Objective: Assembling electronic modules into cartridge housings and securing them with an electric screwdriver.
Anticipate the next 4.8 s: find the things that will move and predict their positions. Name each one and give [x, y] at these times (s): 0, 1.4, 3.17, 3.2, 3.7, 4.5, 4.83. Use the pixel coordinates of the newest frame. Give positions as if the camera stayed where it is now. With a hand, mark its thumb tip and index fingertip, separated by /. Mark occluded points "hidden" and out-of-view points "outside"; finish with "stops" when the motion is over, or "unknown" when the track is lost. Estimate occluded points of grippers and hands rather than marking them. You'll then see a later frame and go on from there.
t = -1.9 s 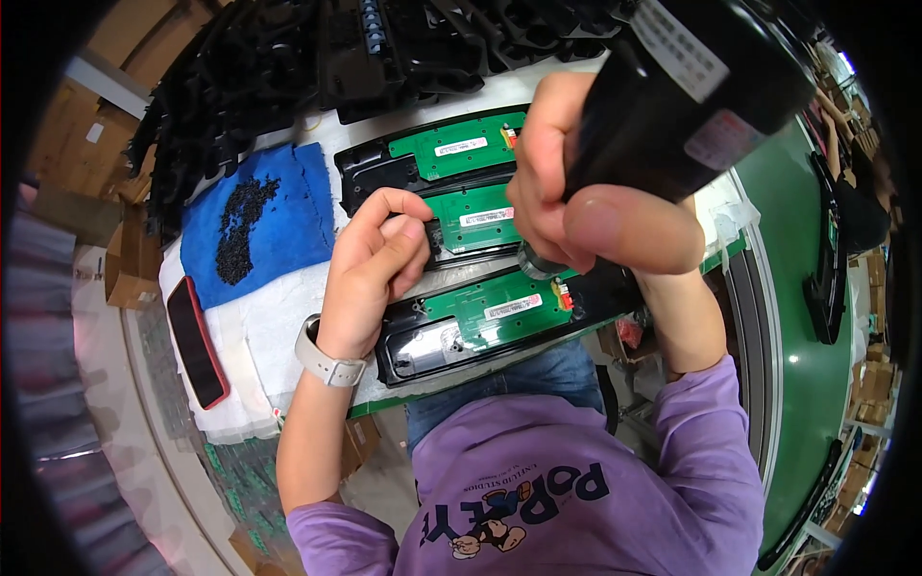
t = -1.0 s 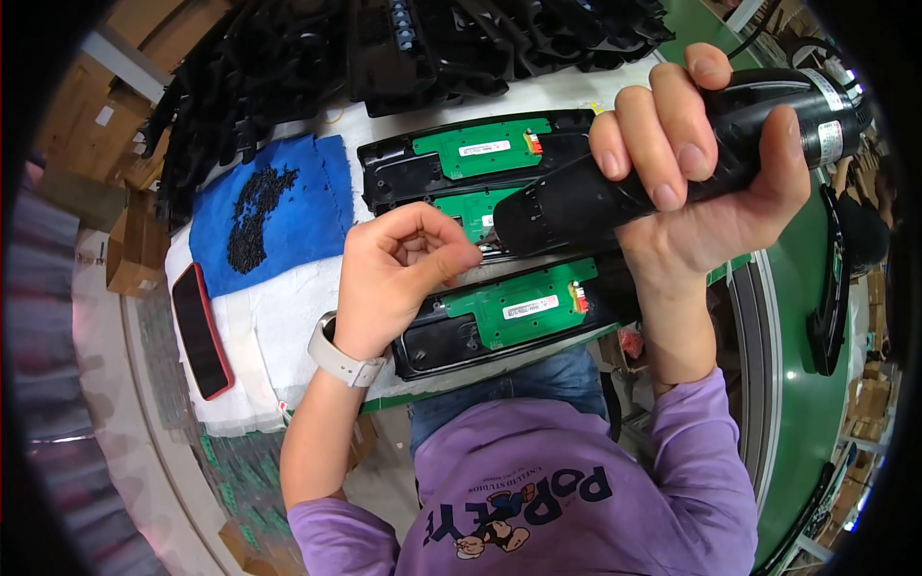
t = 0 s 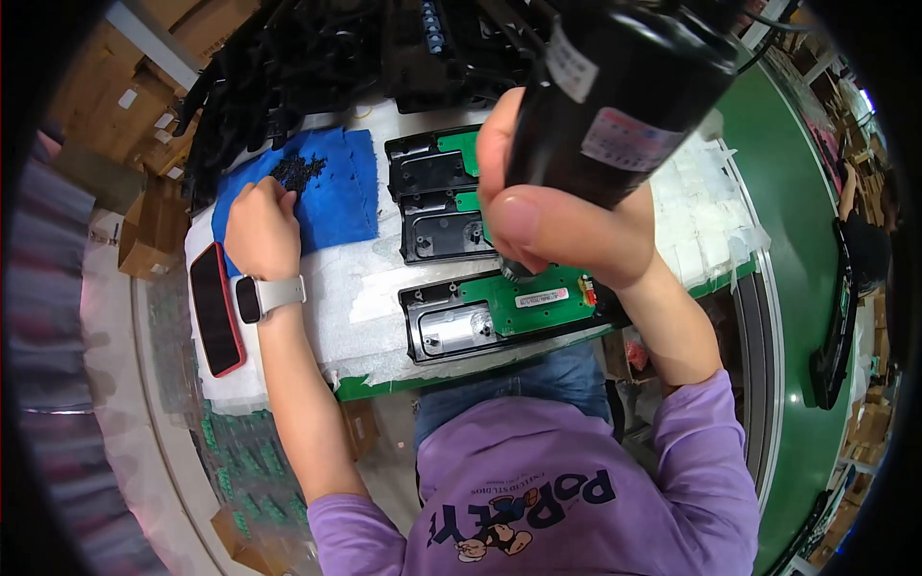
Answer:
black electric screwdriver: [612, 115] [681, 135] [671, 170] [669, 170] [654, 172] [668, 160] [657, 162]
left hand: [287, 196]/[278, 198] [444, 204]/[459, 205] [476, 236]/[481, 236] [477, 236]/[482, 236] [472, 230]/[480, 224] [473, 237]/[481, 225] [473, 241]/[476, 224]
right hand: [492, 215]/[499, 173] [790, 129]/[694, 37] [645, 214]/[571, 154] [642, 216]/[571, 154] [515, 268]/[520, 203] [798, 137]/[716, 76] [775, 133]/[696, 73]

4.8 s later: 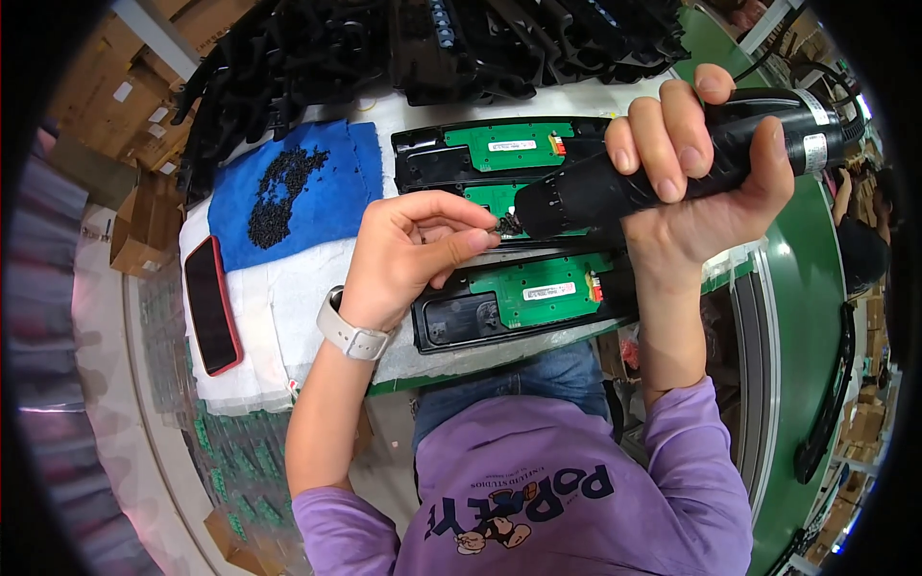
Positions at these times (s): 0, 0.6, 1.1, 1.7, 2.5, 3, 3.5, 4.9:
black electric screwdriver: [677, 161] [660, 147] [670, 145] [664, 144] [550, 168] [504, 134] [636, 140] [664, 178]
left hand: [485, 236]/[488, 219] [484, 229]/[481, 206] [479, 221]/[479, 207] [472, 213]/[475, 194] [415, 189]/[421, 161] [426, 185]/[441, 172] [430, 187]/[445, 187] [444, 191]/[420, 155]
right hand: [786, 139]/[717, 80] [779, 96]/[723, 54] [778, 100]/[718, 57] [783, 90]/[721, 51] [568, 171]/[477, 130] [427, 207]/[427, 183] [762, 111]/[647, 51] [764, 178]/[635, 114]

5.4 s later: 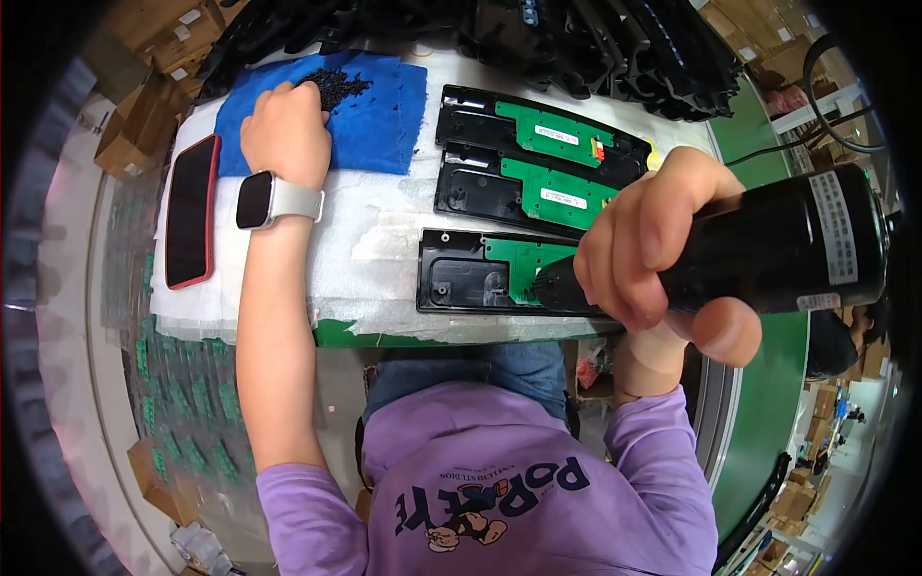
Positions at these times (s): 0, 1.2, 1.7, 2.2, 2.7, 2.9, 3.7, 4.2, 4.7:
black electric screwdriver: [728, 256] [762, 213] [742, 200] [737, 195] [770, 209] [769, 210] [768, 221] [737, 212] [770, 238]
left hand: [318, 110]/[309, 109] [460, 126]/[466, 131] [513, 191]/[518, 187] [513, 210]/[525, 194] [509, 214]/[515, 199] [512, 212]/[518, 197] [520, 195]/[526, 182] [520, 224]/[526, 209] [469, 152]/[457, 112]
right hand: [702, 340]/[661, 210] [841, 258]/[812, 182] [828, 233]/[806, 157] [828, 211]/[796, 143] [777, 206]/[728, 160] [761, 212]/[716, 171] [830, 242]/[801, 175] [815, 222]/[785, 160] [794, 250]/[752, 196]

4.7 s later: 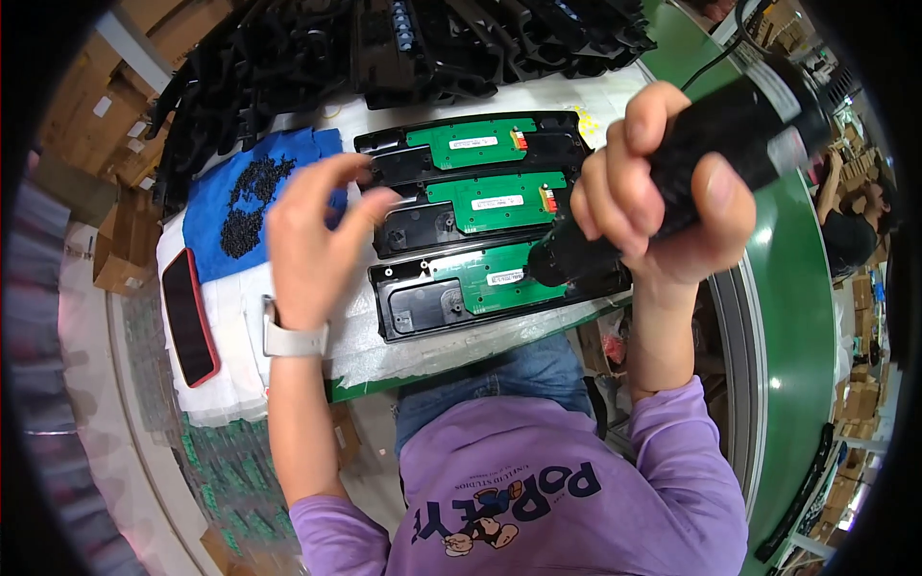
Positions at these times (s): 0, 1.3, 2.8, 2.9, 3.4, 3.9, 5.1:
black electric screwdriver: [684, 173] [687, 146] [654, 172] [647, 167] [719, 207] [721, 195] [682, 177]
left hand: [383, 199]/[361, 167] [414, 208]/[414, 199] [426, 237]/[429, 220] [447, 241]/[444, 226] [442, 239]/[435, 230] [441, 226]/[446, 220] [479, 287]/[466, 198]
right hand: [721, 173]/[644, 133] [803, 158]/[721, 72] [769, 155]/[710, 85] [770, 146]/[699, 77] [724, 235]/[661, 170] [645, 258]/[628, 204] [773, 144]/[724, 95]

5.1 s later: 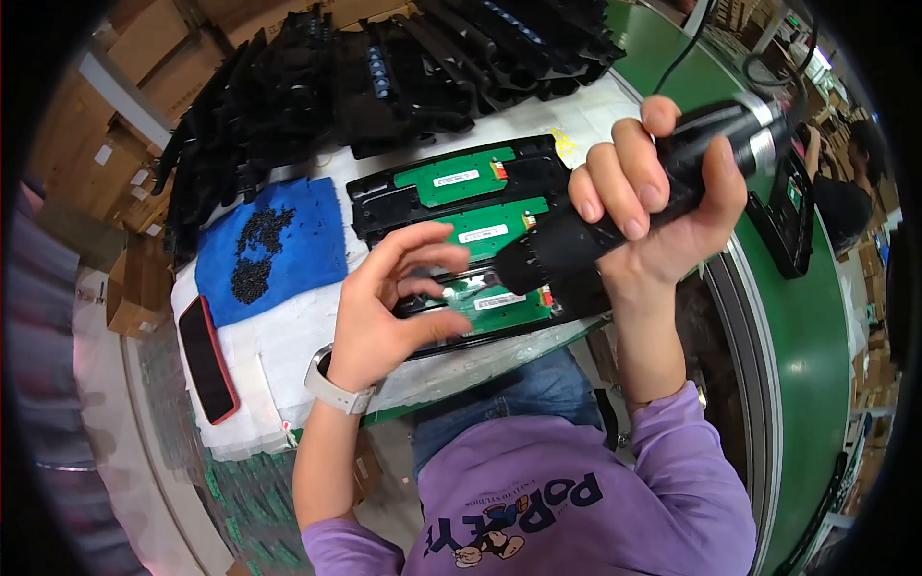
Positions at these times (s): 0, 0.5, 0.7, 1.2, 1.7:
black electric screwdriver: [641, 194] [676, 158] [678, 155] [662, 145] [711, 171]
black housing with green circuit board: [493, 307] [493, 307] [493, 307] [494, 303] [502, 267]
left hand: [471, 317]/[451, 236] [483, 351]/[480, 286] [483, 350]/[478, 288] [481, 352]/[478, 287] [469, 292]/[444, 274]
right hand: [731, 143]/[671, 107] [672, 144]/[624, 132] [652, 143]/[614, 137] [617, 168]/[600, 163] [685, 192]/[684, 170]

